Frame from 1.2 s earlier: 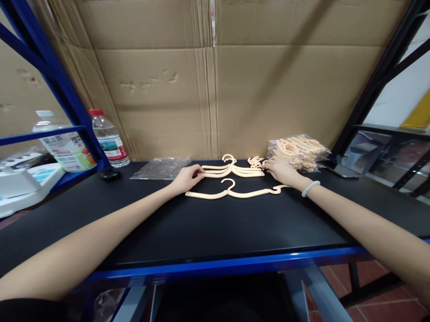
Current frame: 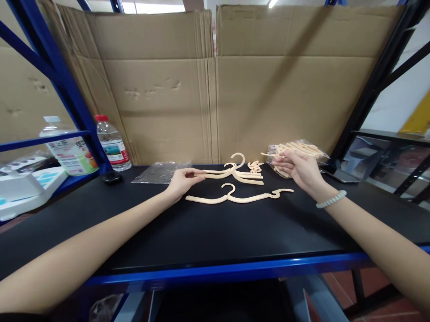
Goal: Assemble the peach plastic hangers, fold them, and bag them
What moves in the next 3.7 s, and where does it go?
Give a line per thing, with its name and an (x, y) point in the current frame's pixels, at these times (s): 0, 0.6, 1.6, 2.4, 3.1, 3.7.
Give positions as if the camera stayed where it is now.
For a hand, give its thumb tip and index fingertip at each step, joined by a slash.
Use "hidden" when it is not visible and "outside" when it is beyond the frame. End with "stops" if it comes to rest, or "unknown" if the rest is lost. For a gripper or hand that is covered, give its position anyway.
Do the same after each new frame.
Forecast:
peach plastic hanger: (234, 172) (231, 170) (233, 171) (231, 169) (231, 188) (228, 199)
peach hanger end piece: (272, 157) (279, 163) (273, 168) (276, 164) (284, 168) (281, 194)
left hand: (205, 178)/(205, 174) (204, 182)/(201, 180) (204, 183)/(199, 180) (203, 181)/(199, 180) (200, 189)/(194, 187) (203, 208)/(201, 203)
right hand: (282, 154)/(280, 155) (270, 168)/(273, 167) (268, 179)/(272, 181) (265, 177)/(271, 175) (279, 168)/(278, 168) (279, 194)/(283, 193)

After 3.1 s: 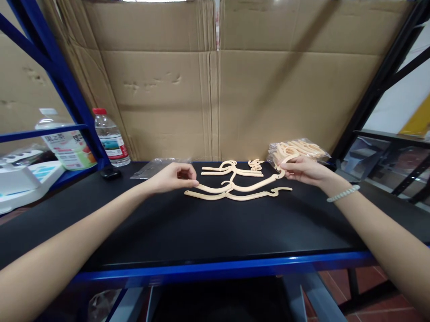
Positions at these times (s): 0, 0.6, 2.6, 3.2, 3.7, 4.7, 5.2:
peach plastic hanger: (231, 185) (228, 196) (230, 187) stops
peach plastic hanger: (232, 170) (232, 170) (232, 170) (232, 170) (232, 170) (232, 161) (221, 154)
peach hanger end piece: (284, 166) (280, 192) hidden hidden (278, 186) stops
peach hanger end piece: hidden hidden hidden hidden hidden (253, 163) (264, 155)
left hand: (199, 186)/(193, 184) (203, 205)/(201, 200) unknown
right hand: (280, 166)/(279, 166) (279, 192)/(283, 191) (266, 189)/(265, 188) (266, 188)/(264, 187) (263, 168)/(259, 168) (256, 164)/(251, 165) (264, 153)/(260, 156)

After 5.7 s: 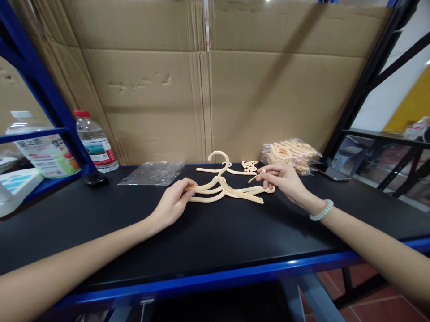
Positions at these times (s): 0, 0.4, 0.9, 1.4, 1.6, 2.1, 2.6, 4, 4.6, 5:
peach plastic hanger: (220, 180) (216, 178) (217, 179) (216, 178) (217, 179) (215, 178) (217, 178) (212, 171) stops
peach hanger end piece: (257, 177) (261, 175) (273, 176) (267, 172) (266, 173) (267, 167) (266, 170) (267, 162) (270, 165) (277, 167)
right hand: (261, 175)/(259, 172) (260, 181)/(260, 177) (259, 190)/(260, 187) (263, 189)/(265, 186) (261, 190)/(264, 188) (259, 186)/(259, 182) (261, 184)/(262, 187) (253, 182)/(259, 181) (256, 182)/(258, 181) (274, 164)/(273, 164)

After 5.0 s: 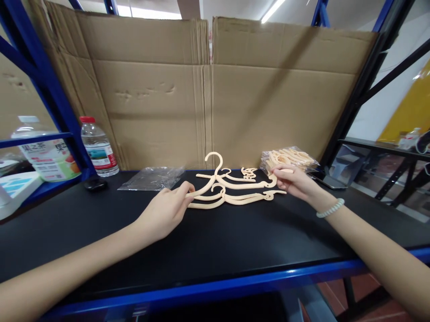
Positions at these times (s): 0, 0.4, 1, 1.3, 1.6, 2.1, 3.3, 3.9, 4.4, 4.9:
peach plastic hanger: (215, 178) (224, 208) (221, 202) (223, 202) (225, 203) (225, 201) stops
peach hanger end piece: (276, 175) (275, 202) (270, 199) (271, 198) (272, 197) (271, 192) (274, 197) stops
left hand: (192, 196)/(193, 197) (194, 215)/(196, 220) (189, 208)/(194, 212) (192, 207)/(199, 209) (195, 206)/(202, 209) (201, 211)/(208, 202) (211, 233)/(224, 214) (211, 231)/(224, 213) (202, 183)/(208, 181) (206, 180)/(212, 176)
right hand: (273, 172)/(272, 172) (276, 203)/(277, 201) (269, 199)/(269, 197) (264, 207)/(265, 203) (268, 201)/(269, 203) (263, 200)/(258, 189) unknown

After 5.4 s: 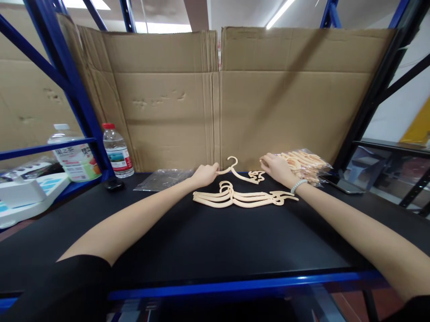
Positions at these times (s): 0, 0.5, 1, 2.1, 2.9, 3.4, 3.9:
peach plastic hanger: (232, 168) (221, 180) (227, 197) (227, 197) (227, 198) (227, 198) (219, 189)
peach hanger end piece: (263, 162) (276, 176) (262, 172) (272, 188) (272, 187) (273, 184) (276, 181)
left hand: (217, 173)/(217, 172) (208, 196)/(211, 192) (209, 209)/(215, 209) (208, 209)/(214, 209) (209, 209)/(215, 210) (209, 209)/(214, 210) (208, 205)/(213, 199)
right hand: (262, 162)/(261, 163) (272, 176)/(268, 175) (266, 191)/(267, 183) (267, 206)/(268, 205) (266, 204)/(269, 206) (262, 204)/(268, 200) (267, 186)/(266, 187)

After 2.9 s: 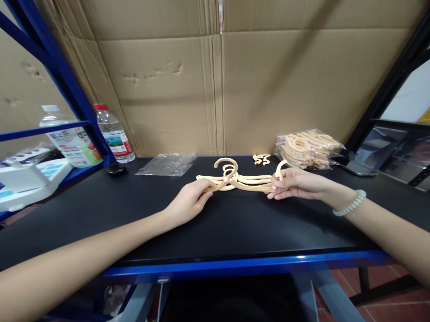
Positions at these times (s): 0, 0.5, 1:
peach plastic hanger: (231, 179) (231, 179) (223, 170)
left hand: (212, 192)/(218, 192) (212, 191)/(217, 192) (211, 187)/(216, 181)
right hand: (272, 185)/(275, 187) (267, 185)/(274, 182) (274, 167)/(272, 169)

